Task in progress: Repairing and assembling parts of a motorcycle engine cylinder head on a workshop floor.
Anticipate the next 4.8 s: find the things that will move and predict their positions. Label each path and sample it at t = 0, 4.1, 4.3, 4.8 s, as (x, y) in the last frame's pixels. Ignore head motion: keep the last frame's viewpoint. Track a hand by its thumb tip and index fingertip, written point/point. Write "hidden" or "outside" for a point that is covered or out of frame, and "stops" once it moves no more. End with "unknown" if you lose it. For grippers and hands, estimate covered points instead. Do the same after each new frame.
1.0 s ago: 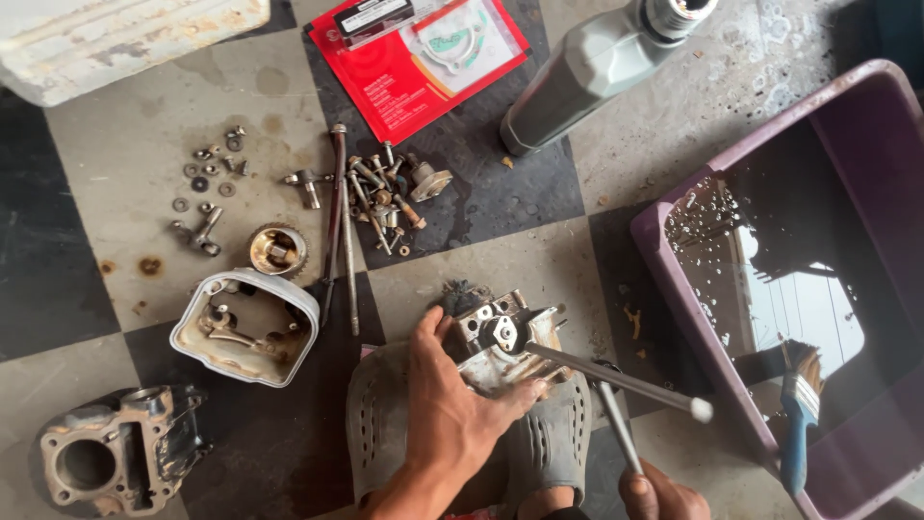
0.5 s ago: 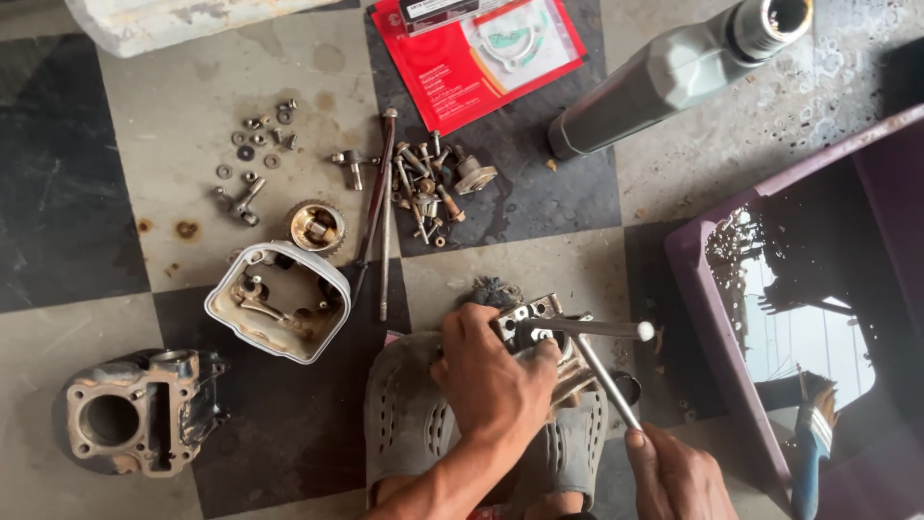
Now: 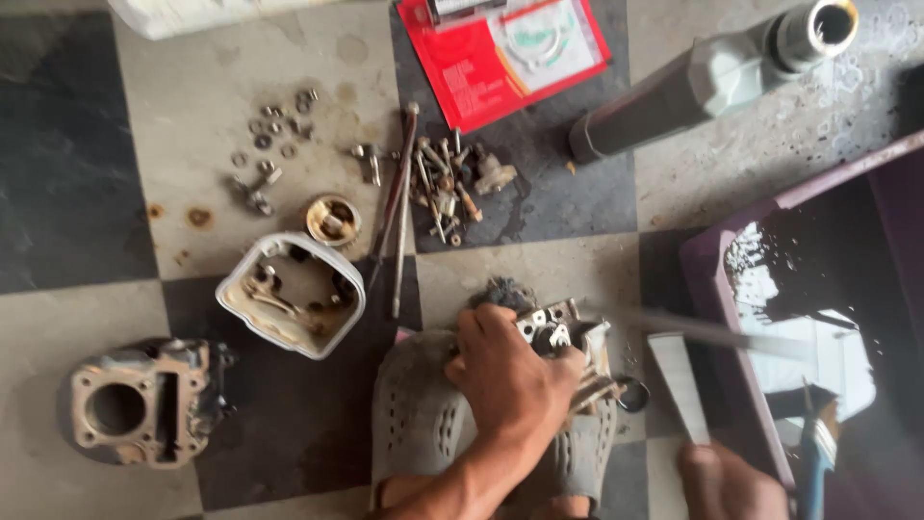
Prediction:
metal engine cylinder head: (554, 354) (554, 384) (559, 383) (568, 379)
T-handle socket wrench: (679, 335) (585, 452) (671, 481) (591, 428)
left hand: (566, 355)/(513, 321) (537, 387)/(533, 345) (539, 387)/(538, 344) (537, 381)/(537, 332)
right hand: (661, 446)/(662, 443) outside outside (624, 512)/(631, 516)

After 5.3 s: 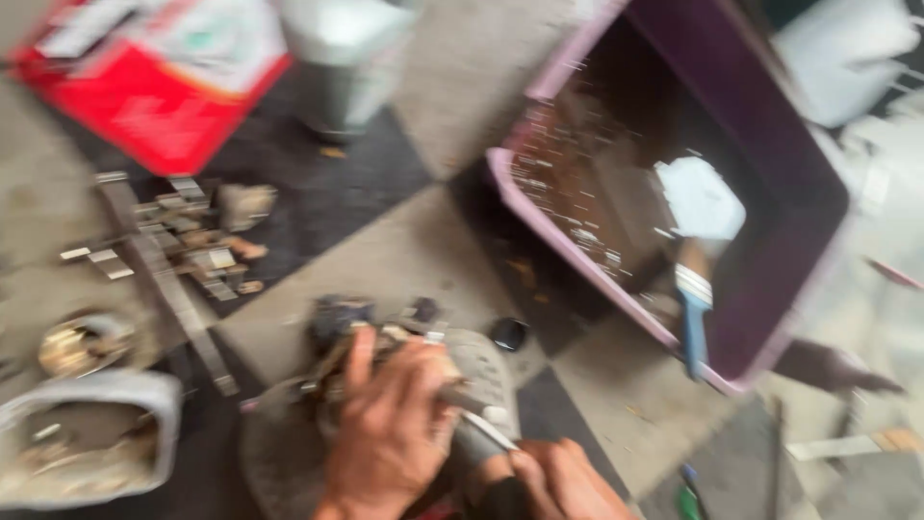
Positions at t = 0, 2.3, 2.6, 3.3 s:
metal engine cylinder head: (397, 378) (355, 379) (354, 380) (336, 410)
T-handle socket wrench: (469, 410) (461, 393) (462, 391) (471, 375)
steel pliers: hidden (544, 374) (536, 372) (498, 363)
left hand: (452, 401)/(441, 362) (439, 370)/(428, 371) (439, 375)/(427, 370) (419, 449)/(314, 321)
right hand: (518, 457)/(526, 450) (628, 430)/(622, 409) unknown

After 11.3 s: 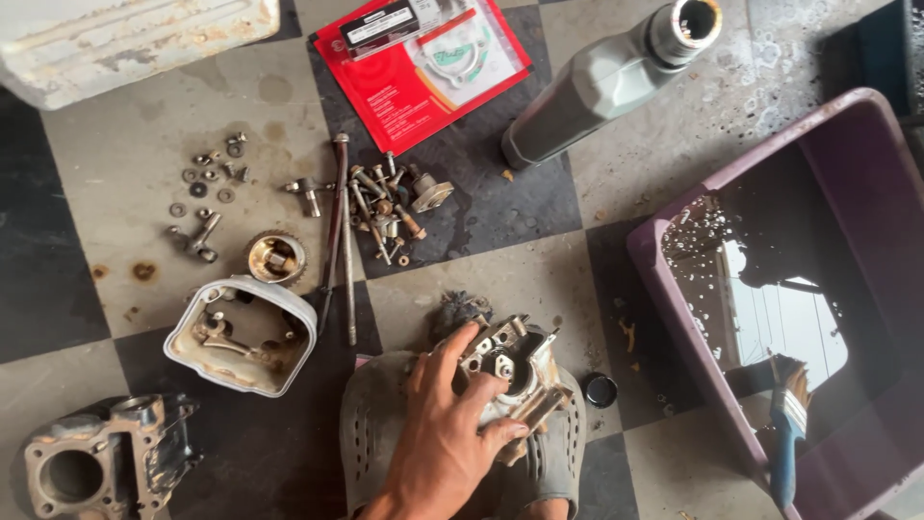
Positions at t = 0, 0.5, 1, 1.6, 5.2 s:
metal engine cylinder head: (508, 378) (512, 384) (510, 393) (493, 397) (493, 397)
T-handle socket wrench: hidden hidden (621, 406) (601, 384) (553, 401)
steel pliers: hidden hidden (662, 408) (634, 386) hidden
left hand: (522, 434)/(505, 370) (529, 437)/(482, 392) (538, 451)/(461, 347) (551, 437)/(520, 396) (644, 476)/(613, 453)

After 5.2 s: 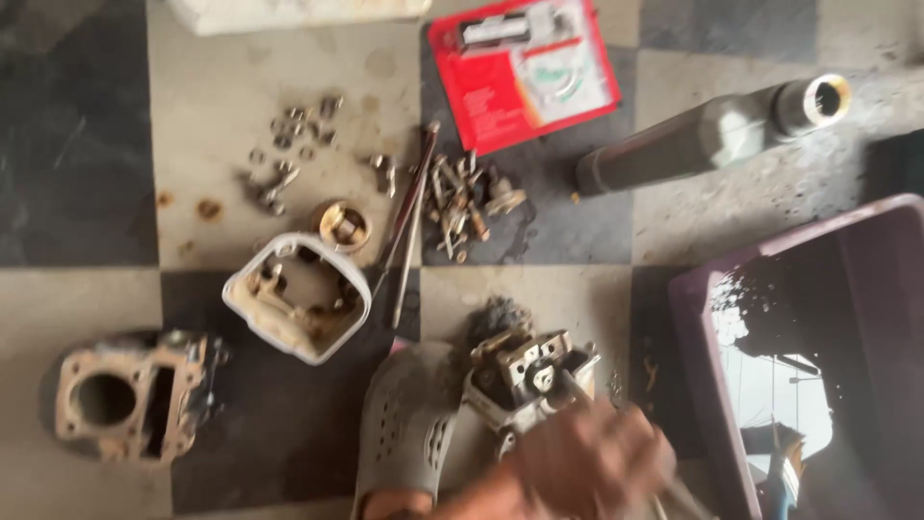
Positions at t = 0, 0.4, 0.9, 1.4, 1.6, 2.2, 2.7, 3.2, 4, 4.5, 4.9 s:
metal engine cylinder head: (531, 378) (531, 378) (543, 377) (535, 383) (544, 383) (540, 381) (542, 379) (523, 379) (515, 335) stops

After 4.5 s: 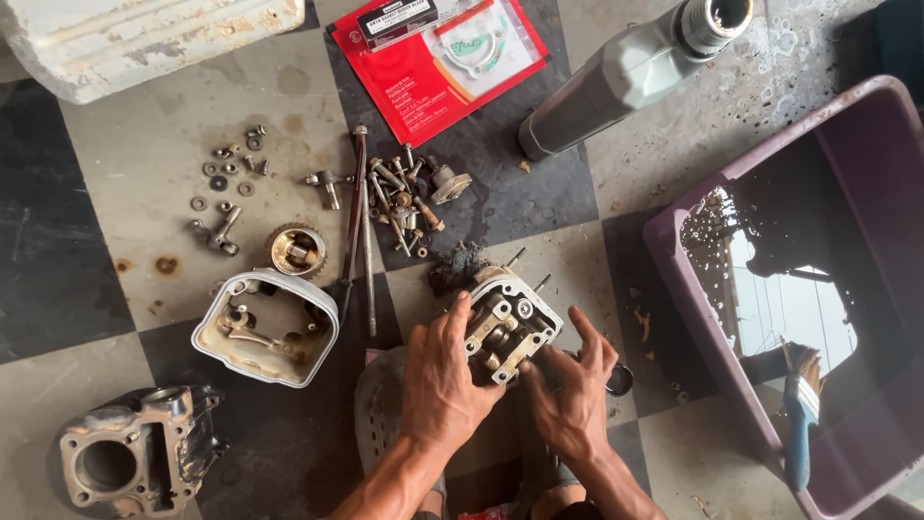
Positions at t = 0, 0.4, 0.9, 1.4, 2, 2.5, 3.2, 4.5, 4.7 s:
metal engine cylinder head: (505, 329) (500, 331) (499, 330) (492, 348) stops
small metal nut: (258, 131) (258, 131) (258, 131) (258, 131) (258, 131) (244, 126) (227, 119) (193, 187) hidden
left hand: (505, 376)/(457, 294) (506, 378)/(457, 295) (495, 394)/(460, 298) (479, 366)/(445, 308) (411, 299)/(397, 277) (250, 100)/(252, 106) (232, 135)/(231, 128) (213, 194)/(185, 184) (194, 181)/(162, 172)
right hand: (524, 373)/(534, 360) (526, 375)/(533, 356) (527, 372)/(531, 350) (516, 383)/(530, 358) (516, 383)/(536, 353) (546, 394)/(554, 379) (549, 384)/(555, 368) (551, 380)/(556, 367) (567, 375)/(572, 367)

